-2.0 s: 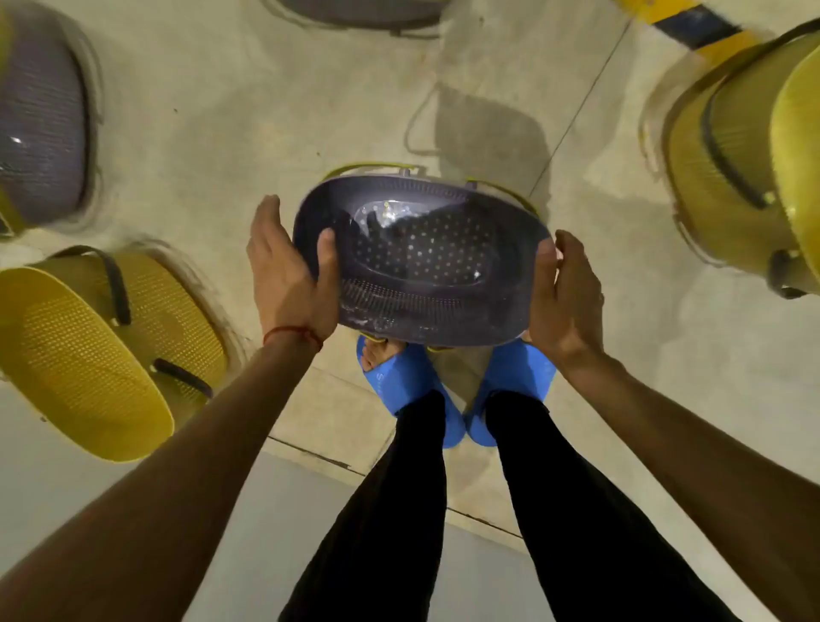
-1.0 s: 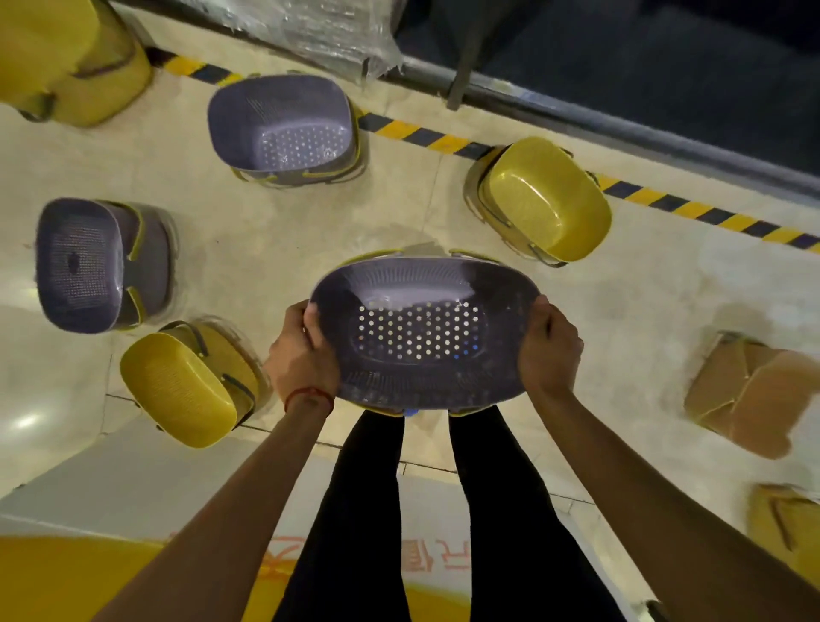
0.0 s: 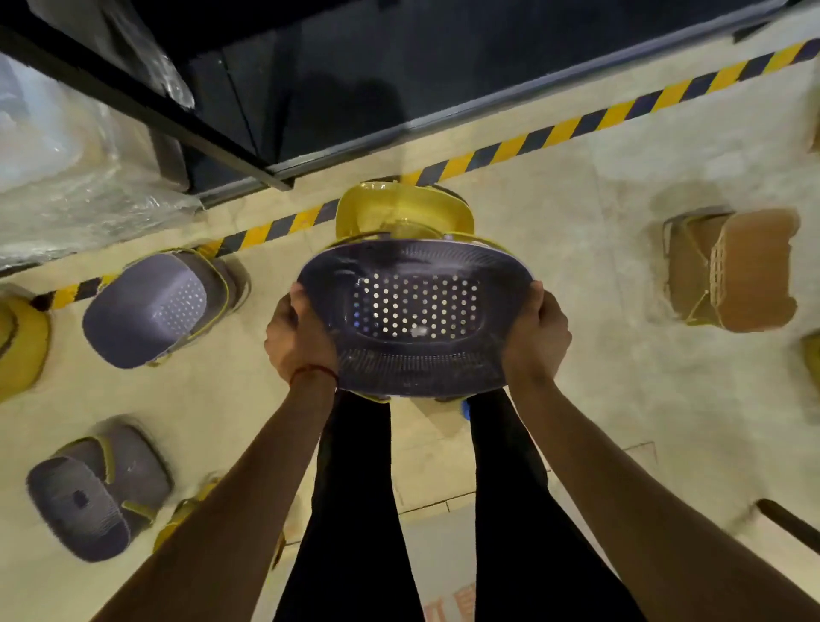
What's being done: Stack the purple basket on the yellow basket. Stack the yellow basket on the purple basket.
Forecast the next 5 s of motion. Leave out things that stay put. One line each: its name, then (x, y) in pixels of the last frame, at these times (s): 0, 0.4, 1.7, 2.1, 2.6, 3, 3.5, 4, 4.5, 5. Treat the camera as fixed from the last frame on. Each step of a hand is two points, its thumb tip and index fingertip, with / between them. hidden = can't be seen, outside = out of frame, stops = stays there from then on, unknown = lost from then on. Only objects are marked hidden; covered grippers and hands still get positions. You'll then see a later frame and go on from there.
purple basket with yellow handles: (415, 317) (390, 253) (407, 230) (407, 230) (407, 230) (407, 230) (407, 230) hidden hidden hidden
left hand: (287, 288)/(300, 291) (289, 207)/(298, 214) (341, 234)/(326, 223) (314, 314)/(294, 284) outside outside outside outside outside outside
right hand: (549, 287)/(525, 289) (502, 253)/(484, 258) (459, 257)/(463, 256) (450, 327)/(467, 319) outside/(465, 543) outside outside outside outside outside/(96, 618)

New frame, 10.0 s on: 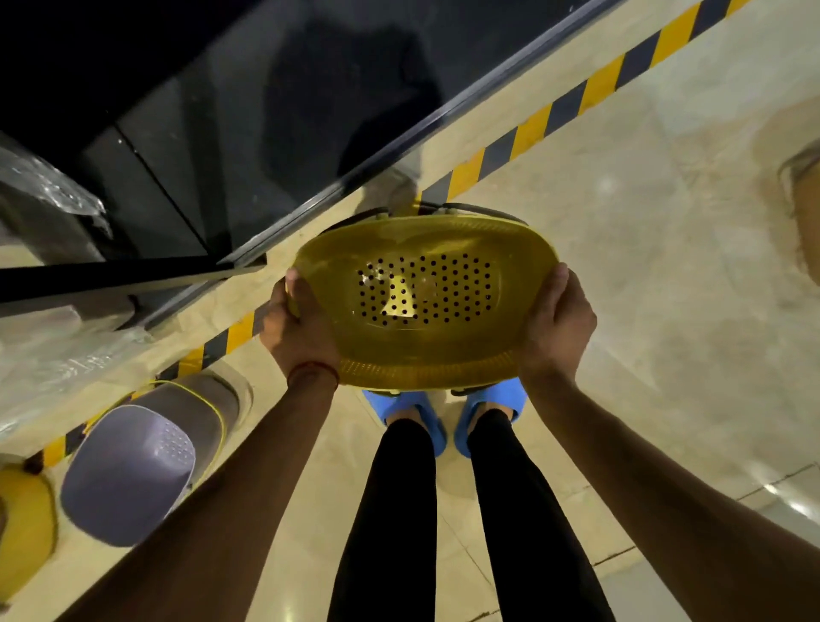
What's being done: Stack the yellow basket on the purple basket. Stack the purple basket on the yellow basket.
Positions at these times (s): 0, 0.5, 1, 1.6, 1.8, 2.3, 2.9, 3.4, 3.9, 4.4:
left hand: (284, 274)/(296, 276) (304, 304)/(304, 300) unknown
right hand: (568, 267)/(537, 283) (563, 290)/(563, 277) unknown

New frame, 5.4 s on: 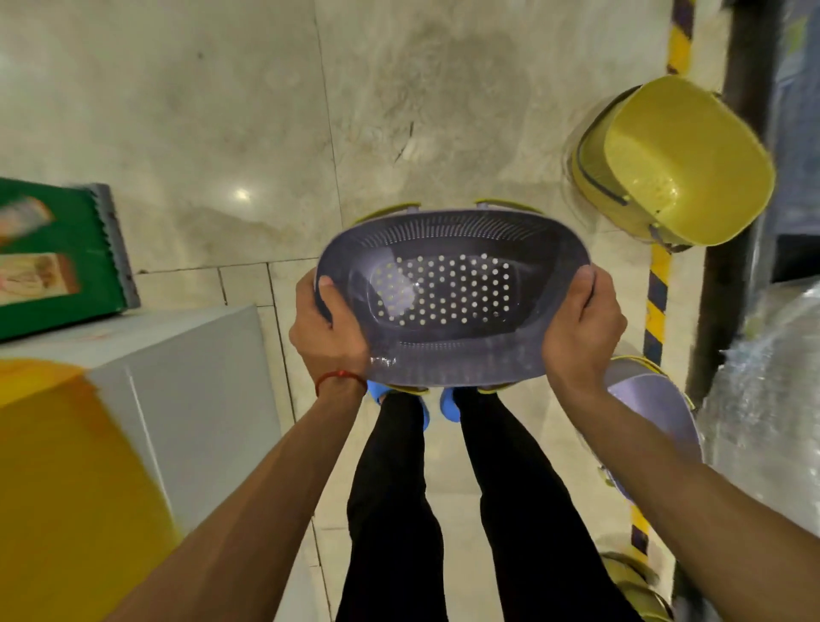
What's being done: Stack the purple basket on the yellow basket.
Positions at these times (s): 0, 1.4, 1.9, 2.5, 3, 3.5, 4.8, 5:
purple basket with yellow handles: (451, 296) outside outside outside outside outside outside outside
right hand: (592, 274)/(573, 274) outside outside outside outside outside outside outside

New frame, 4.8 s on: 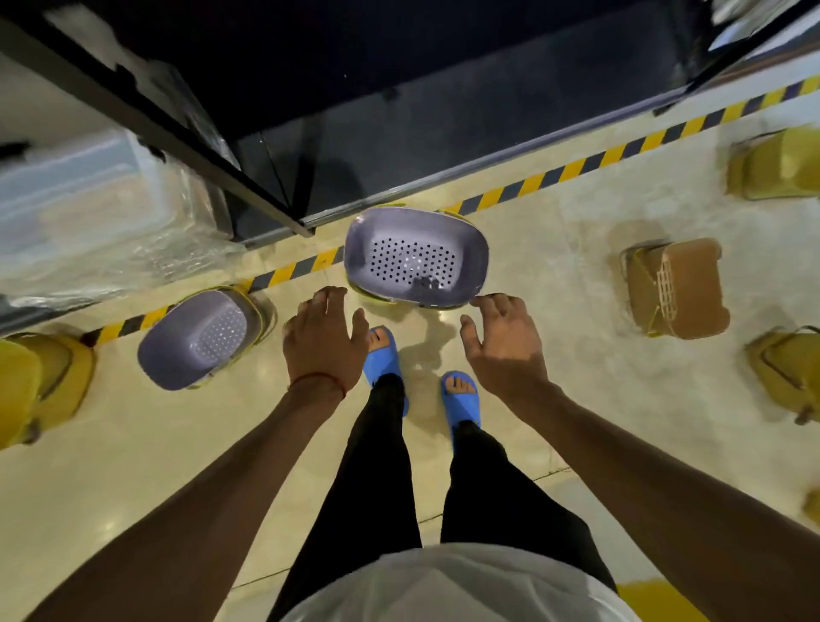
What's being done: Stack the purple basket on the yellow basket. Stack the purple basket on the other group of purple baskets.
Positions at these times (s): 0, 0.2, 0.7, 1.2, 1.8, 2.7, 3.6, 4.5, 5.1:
purple basket with yellow handles: (200, 337) (200, 337) (200, 337) (200, 337) (200, 337) (200, 337) (180, 351) (56, 495) (258, 604)
left hand: (358, 316)/(341, 300) (355, 364)/(335, 341) outside/(237, 603) outside outside (106, 398)/(105, 393) (113, 377)/(123, 373) outside (37, 560)/(95, 533)
right hand: (469, 320)/(477, 312) (465, 357)/(469, 332) (396, 517)/(396, 456) outside/(89, 620) outside (170, 341)/(179, 330) (210, 302)/(213, 300) (169, 454)/(178, 441) (445, 618)/(427, 572)

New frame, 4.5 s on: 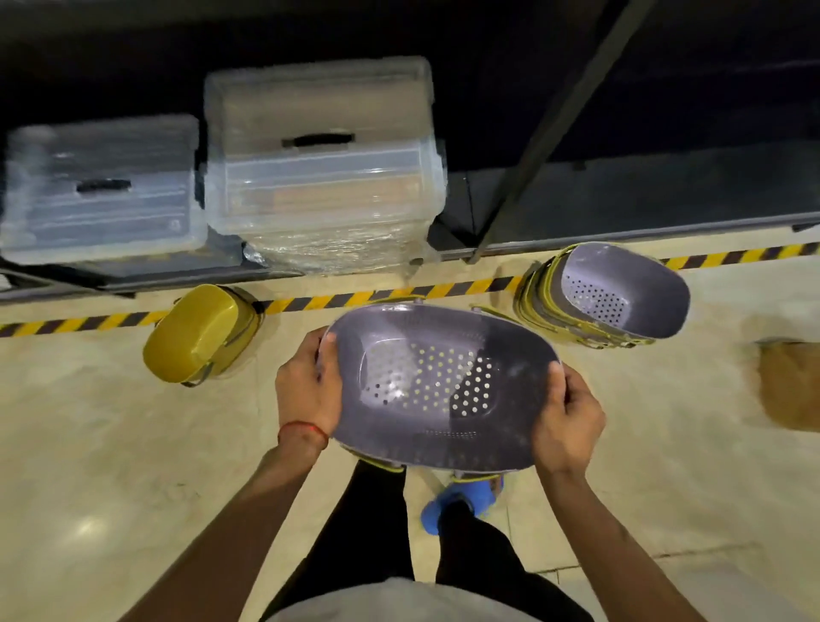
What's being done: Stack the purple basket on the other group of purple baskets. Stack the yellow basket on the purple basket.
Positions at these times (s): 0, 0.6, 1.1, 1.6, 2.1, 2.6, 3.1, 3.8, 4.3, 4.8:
purple basket with yellow handles: (439, 385) (701, 489) (766, 349) (713, 276) (666, 282) (637, 286) (632, 278) stops
left hand: (328, 334)/(337, 330) (594, 390)/(581, 395) (680, 254)/(661, 263) (643, 211)/(628, 221) (609, 231)/(599, 238) (584, 242)/(574, 249) (601, 250)/(574, 249) (695, 334)/(667, 310) (724, 492)/(675, 459) (426, 617)/(381, 579)
right hand: (562, 367)/(544, 365) outside outside outside/(807, 285) (757, 286)/(731, 291) (721, 294)/(697, 300) (725, 300)/(718, 302) (785, 356)/(774, 349) outside/(810, 403) (551, 522)/(533, 478)

